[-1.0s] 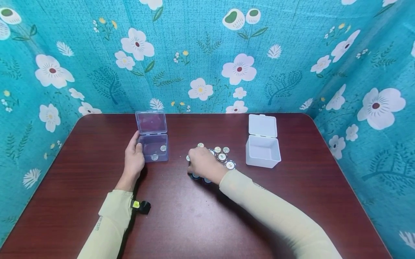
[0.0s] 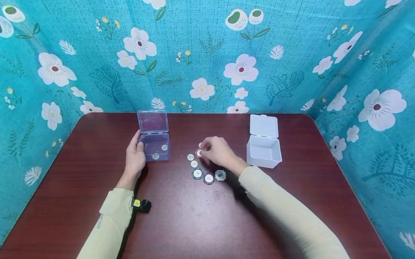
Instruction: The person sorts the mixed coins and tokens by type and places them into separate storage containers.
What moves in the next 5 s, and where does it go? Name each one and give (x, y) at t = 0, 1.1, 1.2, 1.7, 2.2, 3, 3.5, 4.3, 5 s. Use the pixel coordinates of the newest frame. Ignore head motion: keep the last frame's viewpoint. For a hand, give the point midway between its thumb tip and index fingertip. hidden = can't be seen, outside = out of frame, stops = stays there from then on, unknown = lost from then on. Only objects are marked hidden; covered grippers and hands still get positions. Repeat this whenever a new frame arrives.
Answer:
silver coin: hidden (226, 149) (226, 149) (226, 150) (226, 151) (226, 151) (226, 152) (225, 151) (212, 147)
right hand: (204, 151) (230, 148) (230, 148) (231, 149) (231, 152) (231, 152) (230, 151) (229, 151) (217, 147)

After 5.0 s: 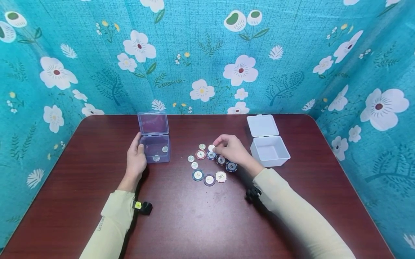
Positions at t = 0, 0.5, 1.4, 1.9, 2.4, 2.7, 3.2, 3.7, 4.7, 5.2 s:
silver coin: (212, 148) (200, 148) (184, 149) (175, 149) (167, 148) (163, 147) (157, 153) (151, 159) stops
right hand: (217, 148) (205, 148) (189, 149) (181, 149) (172, 148) (168, 147) (168, 148) (184, 150) (220, 149) (223, 150)

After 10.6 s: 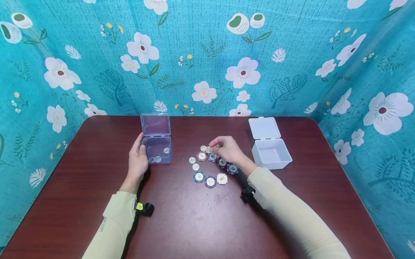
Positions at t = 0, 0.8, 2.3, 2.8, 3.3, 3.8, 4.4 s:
silver coin: (209, 150) (188, 149) (163, 148) (160, 149) (159, 148) (163, 150) (163, 150)
right hand: (213, 148) (193, 148) (167, 146) (165, 148) (164, 148) (176, 142) (205, 139)

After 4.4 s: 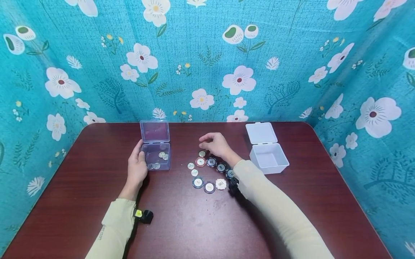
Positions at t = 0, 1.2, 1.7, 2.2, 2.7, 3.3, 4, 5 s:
right hand: (203, 144) (205, 153) stops

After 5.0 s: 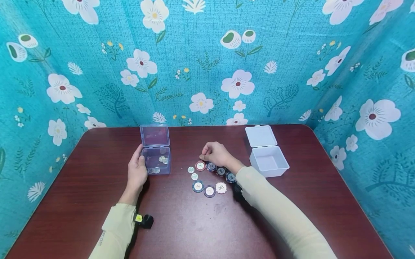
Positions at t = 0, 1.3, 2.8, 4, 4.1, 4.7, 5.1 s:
silver coin: (202, 157) (188, 156) (168, 154) (151, 166) stops
right hand: (205, 157) (192, 155) (172, 153) (168, 153) (170, 153) (184, 160) (188, 164)

